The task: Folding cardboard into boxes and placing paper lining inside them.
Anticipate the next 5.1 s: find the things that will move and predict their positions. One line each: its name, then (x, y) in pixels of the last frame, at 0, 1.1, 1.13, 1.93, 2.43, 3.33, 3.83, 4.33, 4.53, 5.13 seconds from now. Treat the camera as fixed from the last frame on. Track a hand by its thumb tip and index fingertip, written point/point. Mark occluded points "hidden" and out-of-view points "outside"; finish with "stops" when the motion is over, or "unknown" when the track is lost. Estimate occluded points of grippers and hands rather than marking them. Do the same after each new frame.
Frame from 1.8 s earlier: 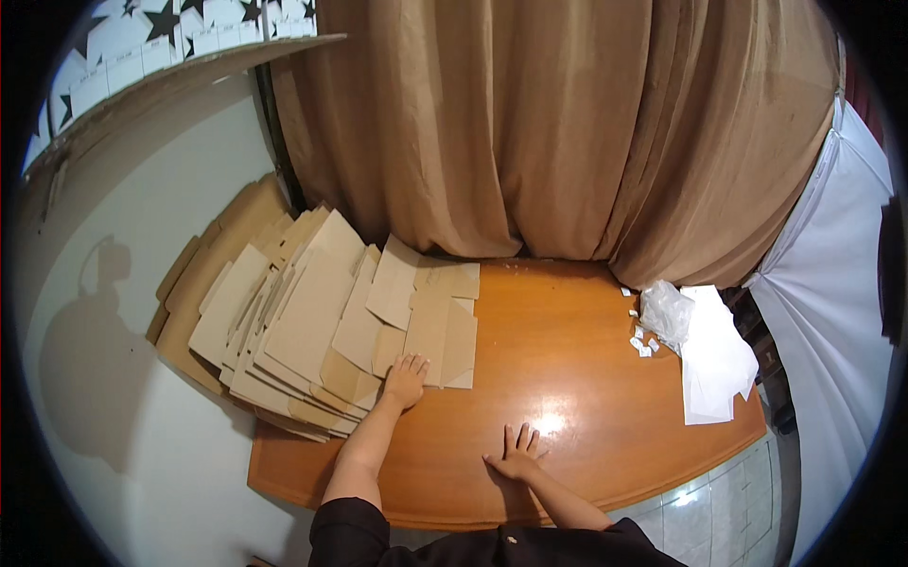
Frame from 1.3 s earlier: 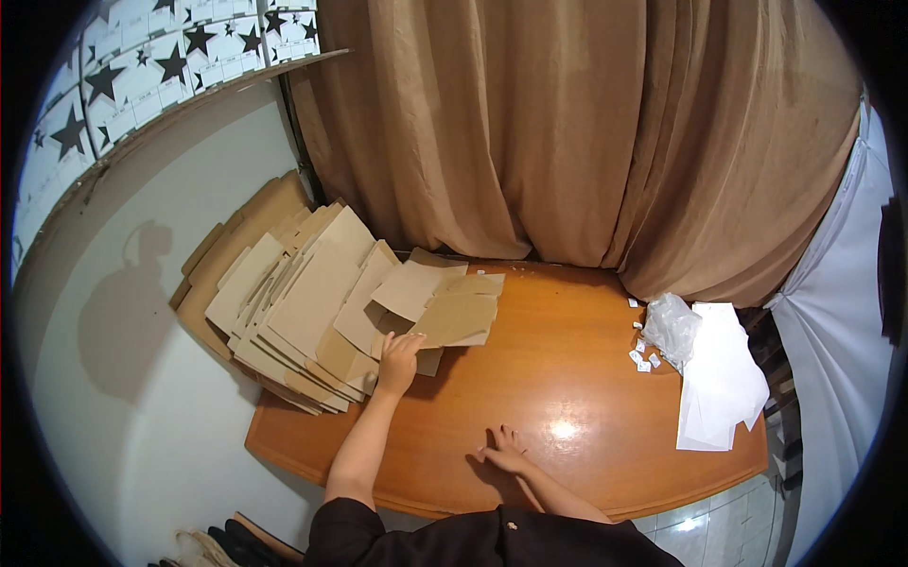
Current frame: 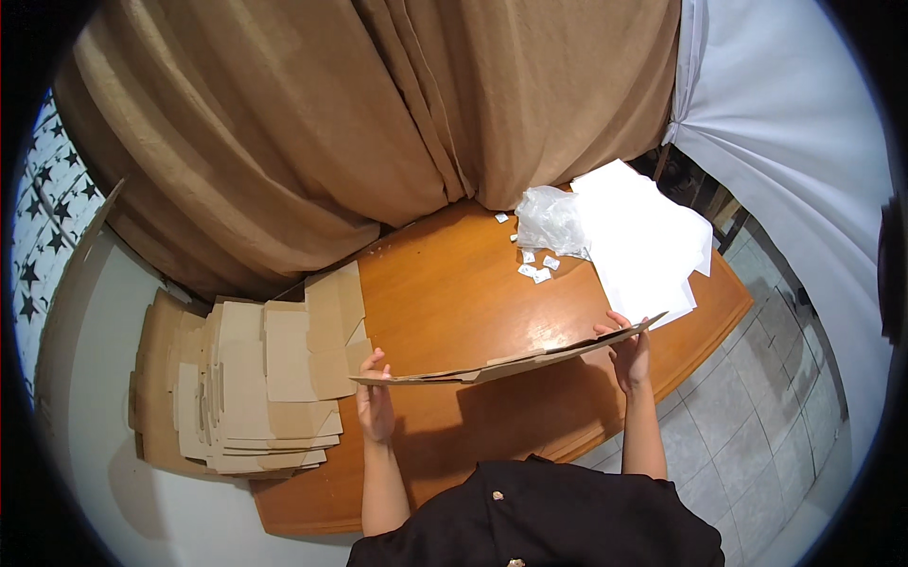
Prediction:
brown cardboard box: (504, 366) (483, 407) (481, 407) (489, 412) (503, 399) (496, 385) stops
left hand: (373, 389)/(383, 367) (419, 421)/(436, 423) (417, 424)/(437, 429) (402, 383)/(415, 373) (429, 374)/(435, 382) (425, 385)/(416, 366) (435, 427)/(413, 404) (450, 413)/(421, 391) (462, 421)/(453, 400) (458, 421)/(447, 398)
right hand: (648, 322)/(610, 313) (533, 335)/(521, 343) (531, 331)/(520, 338) (549, 337)/(531, 348) (550, 334)/(540, 340) (562, 346)/(565, 307) (590, 345)/(576, 313) (573, 348)/(576, 311) (552, 359)/(548, 336) (547, 367)/(559, 325)

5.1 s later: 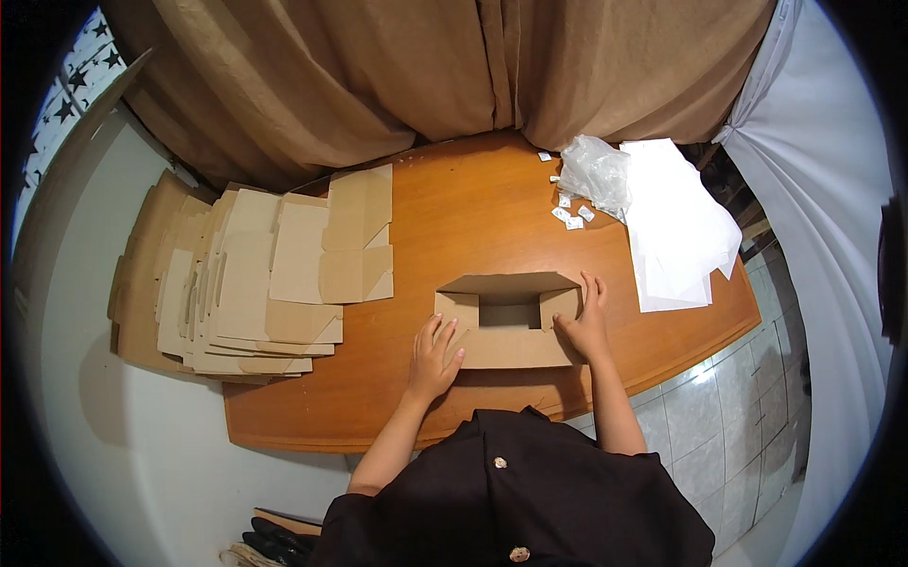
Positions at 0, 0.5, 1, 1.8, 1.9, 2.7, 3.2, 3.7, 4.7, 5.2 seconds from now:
left hand: (460, 351)/(454, 324) (451, 317)/(425, 288) (477, 332)/(459, 295) (544, 339)/(535, 334) (539, 342)/(528, 336) (546, 340)/(536, 333) (551, 322)/(545, 323) (499, 327)/(498, 304) (535, 340)/(528, 330) (540, 338)/(532, 330)
right hand: (562, 316)/(583, 276) (562, 310)/(579, 282) (570, 321)/(595, 288) (566, 331)/(591, 295) (561, 330)/(588, 295) (577, 322)/(588, 293) (574, 330)/(586, 299) (581, 323)/(599, 298) (568, 312)/(597, 288) (562, 318)/(580, 295)

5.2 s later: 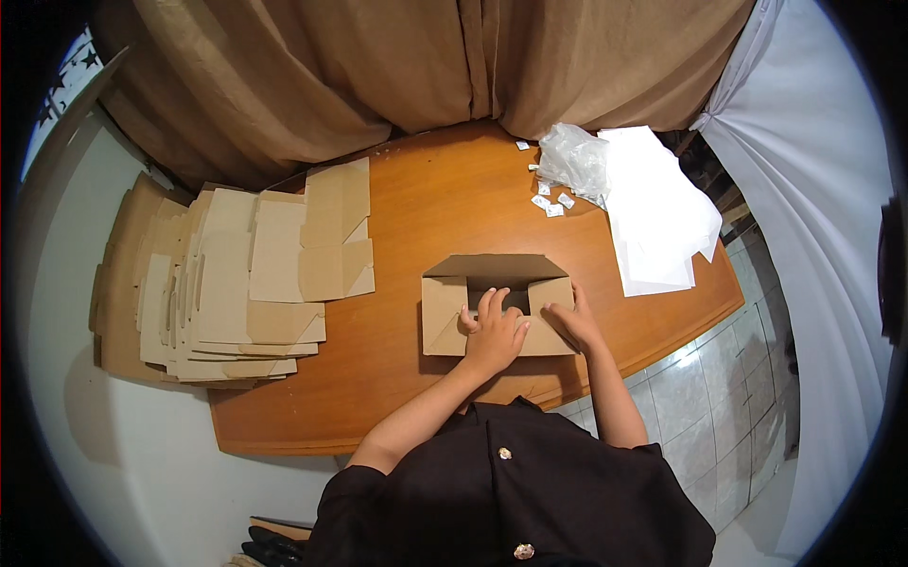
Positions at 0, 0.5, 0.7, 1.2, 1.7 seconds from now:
left hand: (526, 327)/(516, 318) (461, 271)/(441, 247) (460, 297)/(441, 268) (418, 281)/(442, 308) (439, 342)/(416, 310)
right hand: (546, 306)/(563, 283) (565, 273)/(559, 264) (539, 299)/(556, 268) (585, 279)/(569, 297) (589, 319)/(585, 316)

